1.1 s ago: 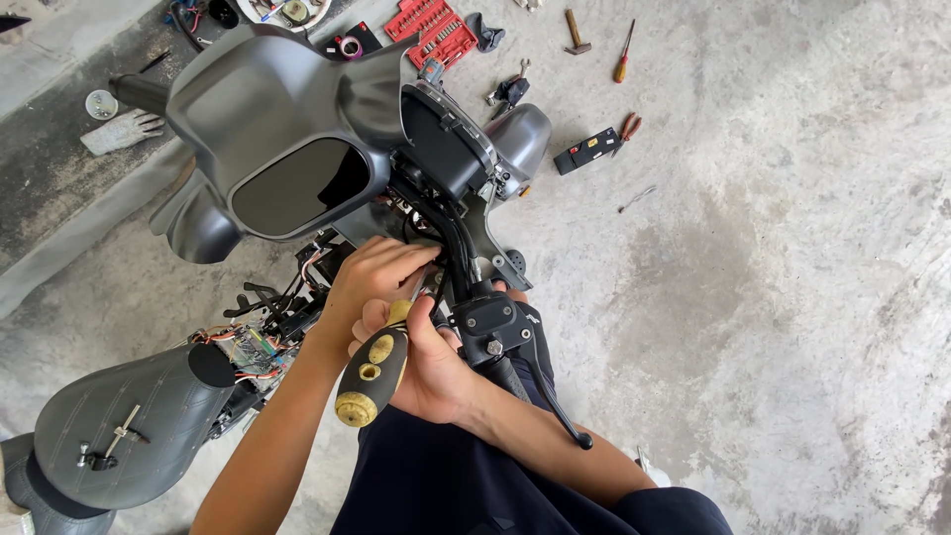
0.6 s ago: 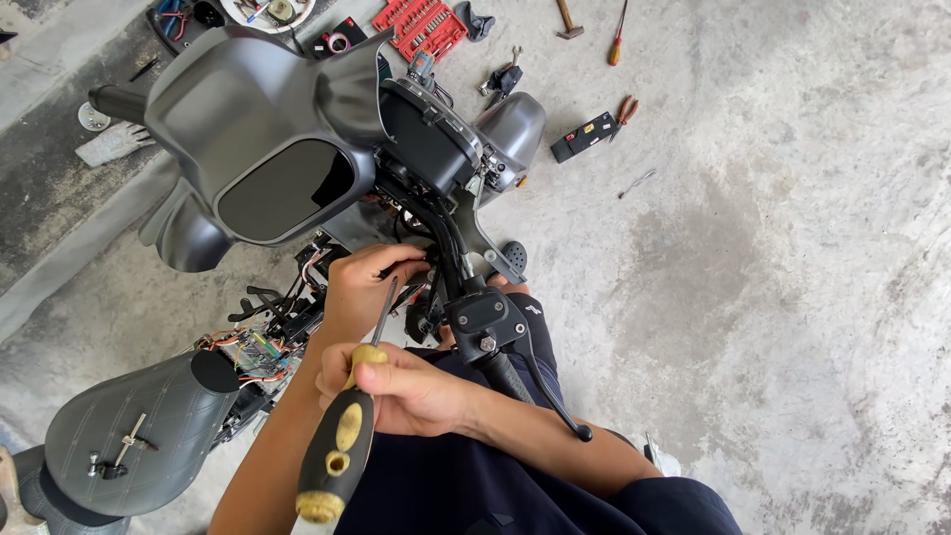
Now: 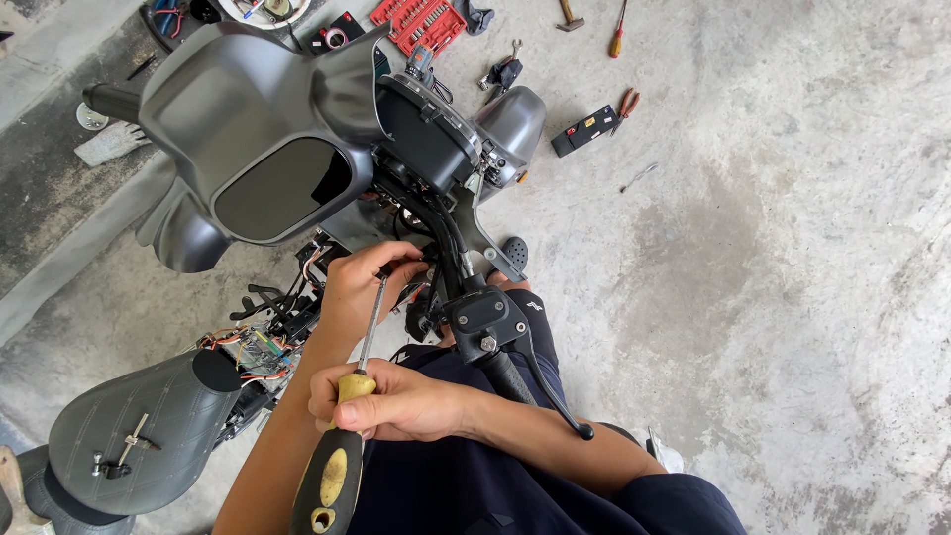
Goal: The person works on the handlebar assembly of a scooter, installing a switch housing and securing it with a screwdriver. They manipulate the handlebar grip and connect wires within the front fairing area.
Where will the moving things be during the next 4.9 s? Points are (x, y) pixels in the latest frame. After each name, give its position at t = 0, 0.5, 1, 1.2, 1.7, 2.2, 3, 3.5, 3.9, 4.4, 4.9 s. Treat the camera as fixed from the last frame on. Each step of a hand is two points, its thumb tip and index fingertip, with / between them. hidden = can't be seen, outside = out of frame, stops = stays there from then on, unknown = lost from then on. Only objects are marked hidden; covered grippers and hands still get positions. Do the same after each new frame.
yellow and black screwdriver: (351, 409) (354, 407) (355, 409) (356, 410) (355, 444) (357, 443) (361, 433) (364, 434) (365, 432) (367, 425) (342, 439)
left hand: (418, 262)/(413, 248) (423, 266)/(415, 249) (426, 270)/(424, 239) (424, 272)/(428, 238) (426, 266)/(429, 238) (425, 272)/(433, 253) (420, 259)/(418, 246) (409, 237)/(410, 232) (402, 233)/(407, 228) (409, 254)/(420, 242) (420, 281)/(418, 262)
right hand: (347, 414)/(347, 424) (348, 413)/(348, 424) (345, 420)/(345, 428) (346, 422)/(347, 430) (341, 501)/(360, 487) (343, 497)/(362, 485) (348, 484)/(362, 476) (353, 486)/(366, 477) (355, 488)/(371, 473) (355, 478)/(372, 466) (322, 498)/(344, 494)

